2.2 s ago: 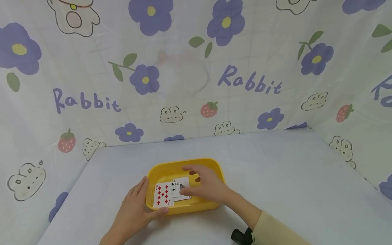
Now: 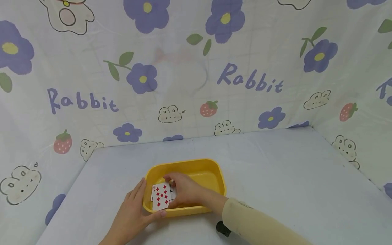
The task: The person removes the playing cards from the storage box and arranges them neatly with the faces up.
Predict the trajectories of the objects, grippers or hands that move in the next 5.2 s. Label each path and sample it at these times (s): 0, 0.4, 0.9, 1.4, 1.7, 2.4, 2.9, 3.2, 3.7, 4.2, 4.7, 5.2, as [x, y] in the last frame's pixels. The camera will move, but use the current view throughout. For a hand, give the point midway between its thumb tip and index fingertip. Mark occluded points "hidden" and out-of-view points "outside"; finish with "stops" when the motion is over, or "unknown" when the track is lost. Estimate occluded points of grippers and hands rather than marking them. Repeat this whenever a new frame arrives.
red diamonds playing card: [162, 196] [161, 195] [163, 190] [175, 183] [186, 178] [213, 171] [229, 165] [233, 164] [237, 169] [233, 177] stops
right hand: [170, 186] [170, 185] [173, 182] [185, 175] [195, 170] [220, 165] [235, 160] [239, 159] [241, 163] [237, 169] [237, 171] [224, 157]

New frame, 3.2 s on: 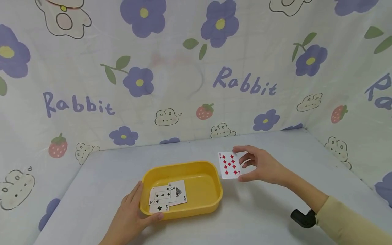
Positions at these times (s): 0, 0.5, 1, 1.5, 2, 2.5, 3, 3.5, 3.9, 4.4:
red diamonds playing card: [229, 165] [233, 171] [230, 178] stops
right hand: [234, 161] [237, 165] [233, 171] [233, 172] [220, 159] [188, 174] [178, 184] [178, 187] [178, 189] [177, 193]

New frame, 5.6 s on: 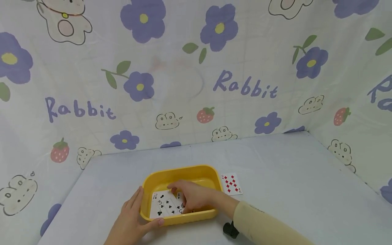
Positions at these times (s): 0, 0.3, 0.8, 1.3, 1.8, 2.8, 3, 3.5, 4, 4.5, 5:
three of clubs playing card: [170, 206] [170, 206] [169, 206] [168, 205] [163, 207] [160, 206] [160, 206] [161, 205] [177, 191] [215, 180] [252, 180]
right hand: [180, 194] [179, 193] [179, 195] [177, 195] [177, 195] [170, 195] [170, 195] [172, 194] [185, 182] [222, 174] [255, 174]

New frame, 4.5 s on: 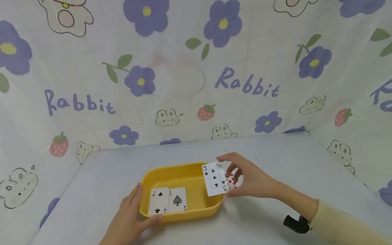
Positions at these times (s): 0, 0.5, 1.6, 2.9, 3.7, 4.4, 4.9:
three of clubs playing card: [215, 178] [252, 179] [250, 180] stops
right hand: [222, 172] [255, 173] [250, 170] [184, 187] [183, 188] [182, 190] [182, 191]

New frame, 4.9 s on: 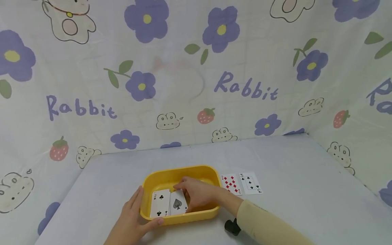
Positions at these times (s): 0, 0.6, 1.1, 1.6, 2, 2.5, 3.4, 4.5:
ace of spades playing card: [178, 203] [181, 195] [207, 176] [240, 180] [264, 181] [270, 181] stops
right hand: [183, 194] [188, 186] [213, 169] [243, 173] [265, 175] [270, 174] [268, 174] [196, 177]

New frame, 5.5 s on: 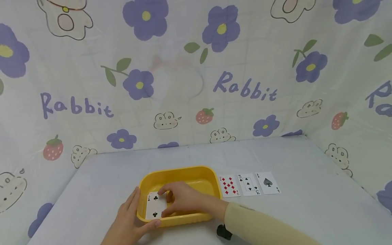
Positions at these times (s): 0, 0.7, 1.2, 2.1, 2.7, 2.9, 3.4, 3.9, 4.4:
two of clubs playing card: [156, 206] [160, 204] [162, 203] [162, 205] [161, 205] [161, 205] [161, 204] [184, 184] [235, 175]
right hand: [167, 198] [171, 195] [170, 196] [168, 196] [168, 196] [168, 196] [168, 195] [189, 179] [235, 169]

